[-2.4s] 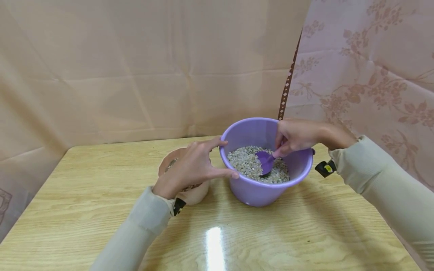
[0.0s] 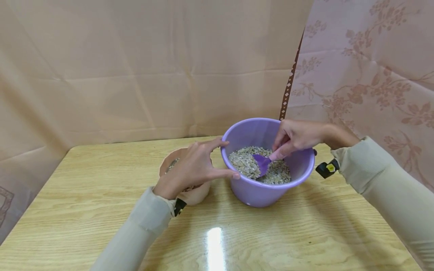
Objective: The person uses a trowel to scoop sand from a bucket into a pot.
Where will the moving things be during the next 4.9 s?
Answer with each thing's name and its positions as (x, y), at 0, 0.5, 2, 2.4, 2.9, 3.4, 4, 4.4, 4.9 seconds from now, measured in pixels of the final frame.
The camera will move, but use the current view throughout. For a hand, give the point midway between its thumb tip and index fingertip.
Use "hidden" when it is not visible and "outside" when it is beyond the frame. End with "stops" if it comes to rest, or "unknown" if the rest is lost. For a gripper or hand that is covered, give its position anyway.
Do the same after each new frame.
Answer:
purple trowel with pink handle: (264, 162) (263, 161) (260, 156) (259, 154) (261, 152) (262, 151) (265, 146) (267, 142) (267, 139)
right hand: (274, 160) (274, 158) (275, 151) (276, 149) (278, 146) (280, 146) (284, 142) (287, 138) (287, 134)

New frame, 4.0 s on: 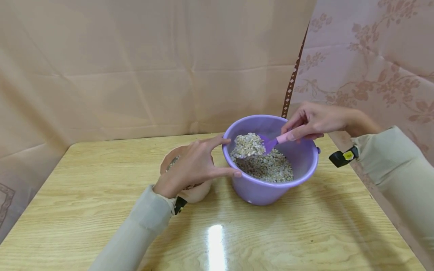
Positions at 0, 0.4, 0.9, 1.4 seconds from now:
purple trowel with pink handle: (267, 144) (270, 140) (270, 137) (268, 132)
left hand: (237, 157) (236, 156) (231, 153) (212, 148)
right hand: (287, 140) (290, 136) (290, 131) (289, 128)

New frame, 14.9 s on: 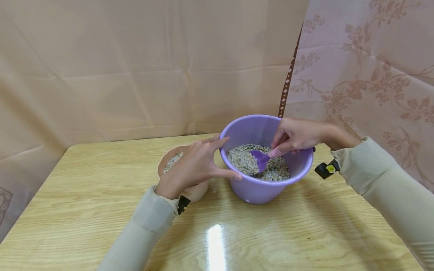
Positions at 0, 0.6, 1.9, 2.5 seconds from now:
purple trowel with pink handle: (262, 160) (261, 158) (258, 152) (260, 148)
right hand: (272, 158) (272, 155) (274, 148) (278, 144)

